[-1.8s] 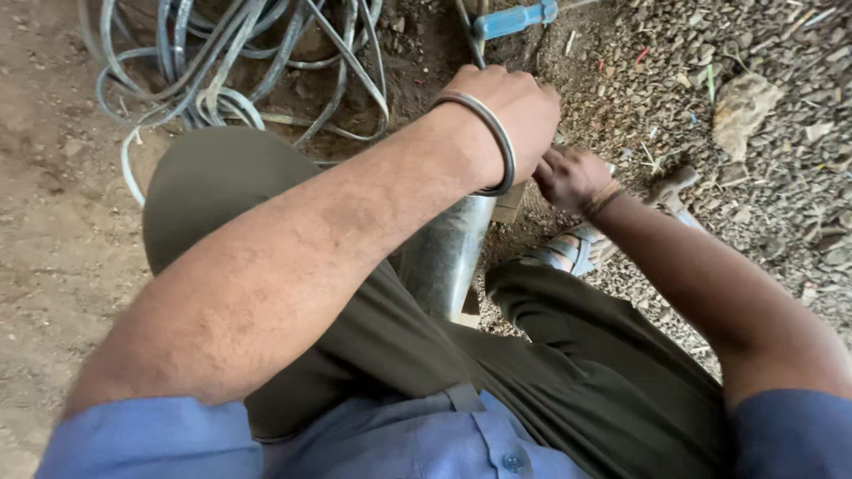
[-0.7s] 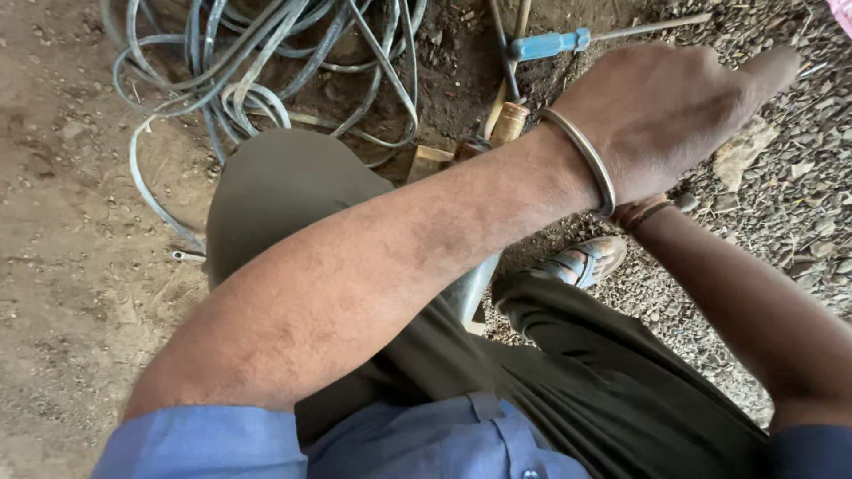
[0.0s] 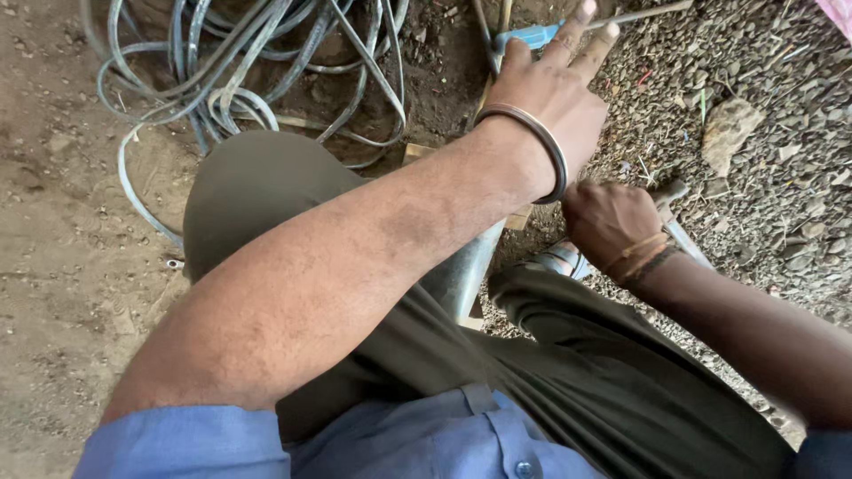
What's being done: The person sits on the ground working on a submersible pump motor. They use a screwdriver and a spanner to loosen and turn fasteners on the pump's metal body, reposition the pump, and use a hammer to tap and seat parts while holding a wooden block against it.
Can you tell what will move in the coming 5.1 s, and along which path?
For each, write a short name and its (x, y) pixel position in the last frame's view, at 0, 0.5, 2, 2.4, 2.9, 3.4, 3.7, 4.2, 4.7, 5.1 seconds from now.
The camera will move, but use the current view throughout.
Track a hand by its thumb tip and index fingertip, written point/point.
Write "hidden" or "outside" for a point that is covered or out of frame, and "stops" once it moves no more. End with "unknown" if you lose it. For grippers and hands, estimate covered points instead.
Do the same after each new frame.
silver combination spanner: hidden hidden hidden hidden hidden (549, 164) (559, 155) (552, 188) (551, 181) (550, 176)
left hand: (558, 140)/(558, 128) (577, 147)/(573, 109) (594, 83)/(602, 46) (563, 138)/(555, 115) (552, 151)/(549, 131) (535, 161)/(531, 141) (540, 161)/(535, 141) (551, 161)/(544, 135) (549, 161)/(545, 136) (539, 170)/(534, 129)
right hand: (570, 203)/(585, 208) (535, 189)/(531, 183) (571, 194)/(561, 195) (540, 214)/(546, 211) (538, 215)/(545, 217) (536, 182)/(529, 165) (533, 161)/(522, 144) (574, 192)/(564, 185) (526, 192)/(534, 203) (549, 179)/(531, 172)

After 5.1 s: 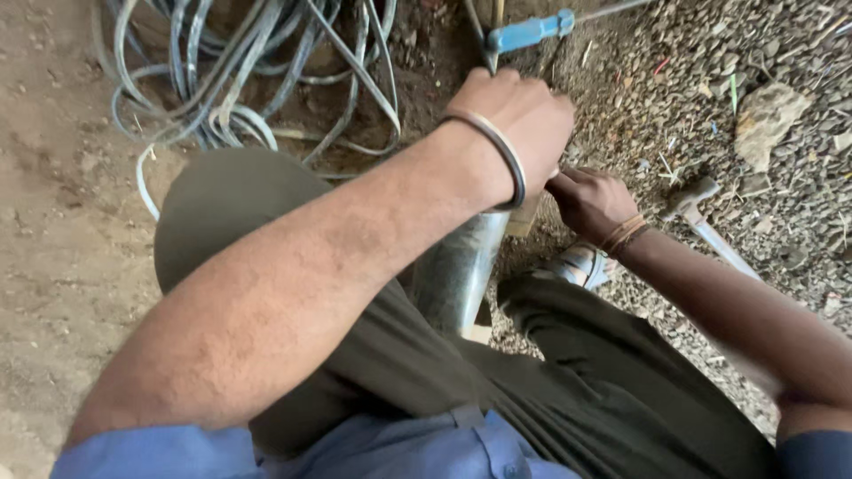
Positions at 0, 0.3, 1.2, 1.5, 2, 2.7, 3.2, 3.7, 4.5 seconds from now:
steel submersible pump motor: (459, 261) (459, 261) (463, 239) (466, 246) (471, 248) (477, 262) (465, 247) stops
silver combination spanner: (559, 176) (621, 157) (625, 168) (625, 168) (625, 168) (625, 168) (605, 169) (592, 180) (547, 222)
dark metal rod: (478, 29) (478, 29) (478, 29) (478, 29) (444, 38) (437, 42) stops
left hand: (536, 174)/(531, 130) (529, 157)/(529, 124) (496, 105)/(514, 123) (483, 115)/(496, 132) (450, 110)/(441, 129) (488, 100)/(499, 113) (490, 1)/outside outside (590, 64)/outside
right hand: (558, 179)/(538, 171) (605, 152)/(595, 152) (464, 104)/(506, 106) (461, 101)/(492, 110) (459, 111)/(484, 100) (454, 98)/(485, 93) (582, 150)/(591, 125) (613, 175)/(606, 172) (583, 259)/(551, 217)

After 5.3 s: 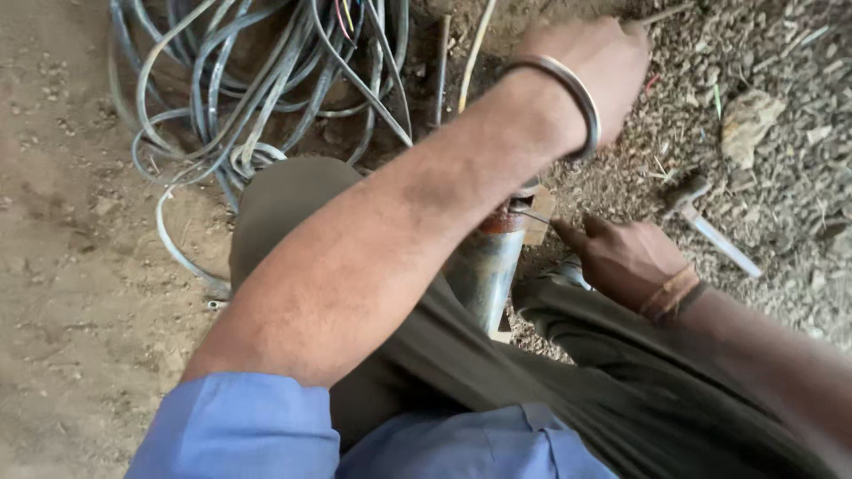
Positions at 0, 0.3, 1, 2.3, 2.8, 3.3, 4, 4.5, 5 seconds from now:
silver combination spanner: (549, 222) (557, 225) (584, 230) (546, 200) (566, 209) (556, 208) (582, 206) (537, 208) (546, 209)
left hand: (596, 102)/(599, 60) (598, 105)/(605, 48) (549, 223)/(537, 196) (575, 62)/(578, 37) (544, 11)/outside (548, 30)/(566, 14) (560, 14)/(574, 6) (546, 57)/(556, 42) (545, 85)/(551, 70)
right hand: (591, 251)/(556, 218) (575, 239)/(578, 238) (607, 189)/(616, 181) (556, 199)/(581, 200) (561, 217)/(576, 139) (551, 232)/(549, 163) (583, 227)/(605, 147) (532, 212)/(547, 211) (561, 197)/(563, 193)

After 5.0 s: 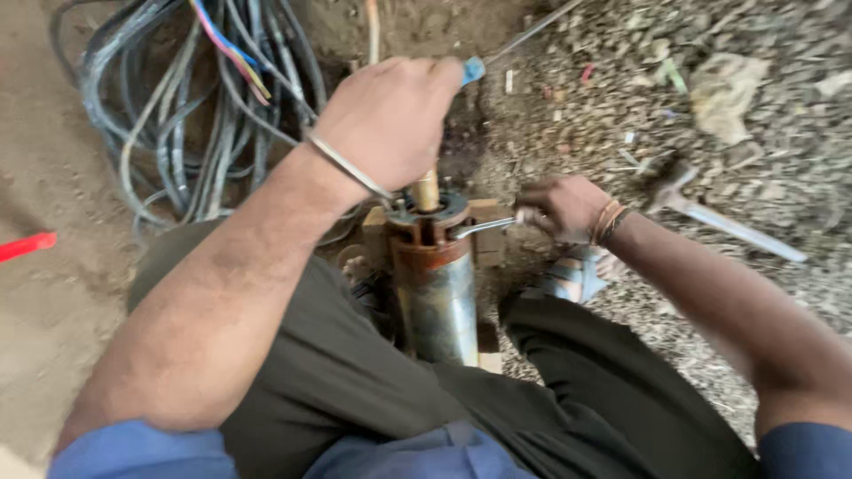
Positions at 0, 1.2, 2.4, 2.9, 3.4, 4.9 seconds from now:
silver combination spanner: (503, 222) (503, 206) (503, 206) (503, 206) (524, 146) (505, 240)
ball-peen hammer: (719, 221) (577, 272) (626, 253) (686, 179) (704, 177) (704, 177)
left hand: (432, 111)/(432, 97) (417, 155)/(348, 149) (413, 153)/(370, 146) (444, 131)/(392, 105) (506, 136)/(466, 70) (468, 140)/(427, 87)
right hand: (512, 209)/(519, 202) (560, 275)/(569, 260) (582, 249)/(596, 243) (590, 178)/(576, 152) (558, 108)/(523, 98) (526, 259)/(506, 226)

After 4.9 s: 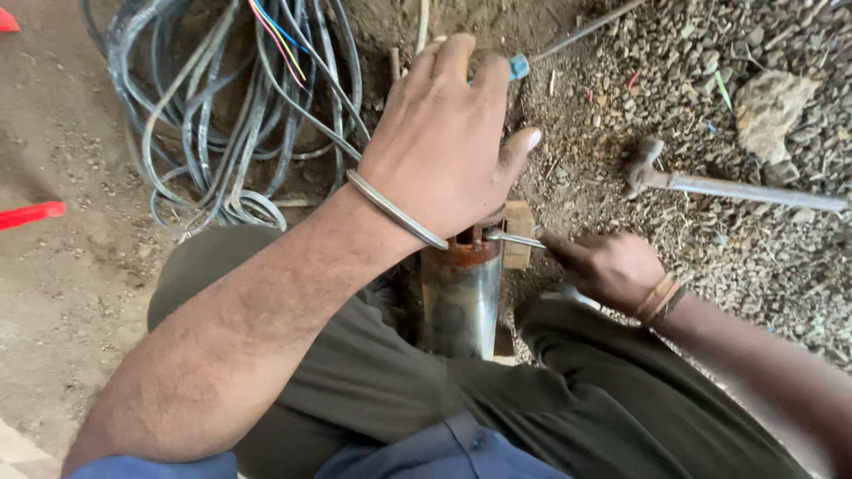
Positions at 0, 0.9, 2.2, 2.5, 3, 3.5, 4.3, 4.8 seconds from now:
silver combination spanner: (535, 242) (589, 237) stops
ball-peen hammer: (726, 188) (743, 195) (660, 276) (659, 270) (664, 266) (668, 263) (696, 264) (686, 266)
blue-handled screwdriver: (518, 67) (509, 61) (659, 231) (665, 197) (648, 193) (678, 190) (670, 169) (664, 166)
left hand: (526, 138)/(488, 80) (473, 96)/(462, 63) (706, 275)/(676, 250) (693, 222)/(695, 211) (679, 215)/(680, 192) (683, 220)/(655, 216) (665, 186)/(639, 191) (661, 183)/(637, 191)
right hand: (555, 264)/(537, 228) (673, 184)/(685, 146) (646, 271)/(656, 257) (654, 270)/(661, 257) (659, 270)/(666, 257) (666, 269)/(666, 261) (703, 261)/(684, 268) (693, 263)/(673, 266)

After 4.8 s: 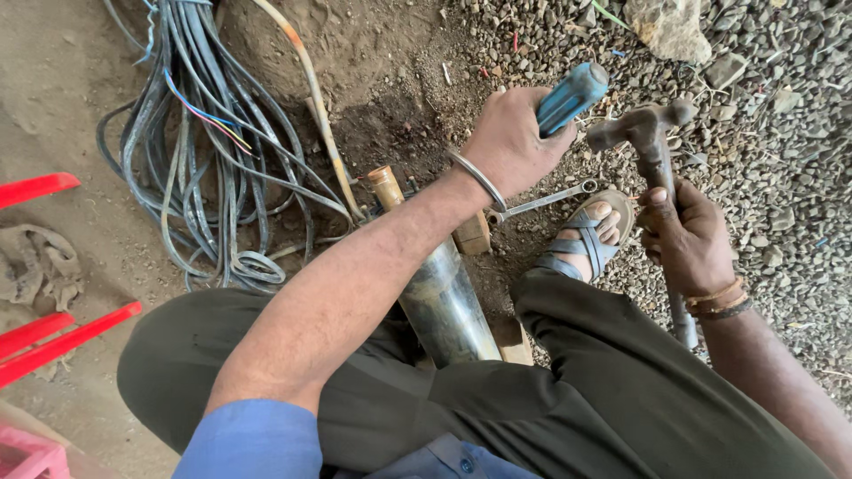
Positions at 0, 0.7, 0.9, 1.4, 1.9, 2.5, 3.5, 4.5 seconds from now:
ball-peen hammer: (662, 197) (657, 195) (654, 195) (666, 190) (823, 85) outside (737, 205) outside
blue-handled screwdriver: (564, 104) (560, 94) (564, 97) (576, 106) (560, 117) (546, 118) (500, 119) (508, 126)
left hand: (570, 122)/(551, 138) (569, 112)/(551, 126) (570, 117)/(554, 133) (582, 122)/(564, 135) (571, 130)/(547, 153) (572, 126)/(550, 129) (530, 132)/(499, 156) (534, 128)/(516, 144)
right hand: (656, 191)/(643, 201) (654, 188)/(640, 198) (648, 190)/(638, 202) (662, 180)/(644, 182) (844, 94)/(767, 137) outside/(827, 152) (743, 206)/(711, 236) (832, 41)/(824, 116)

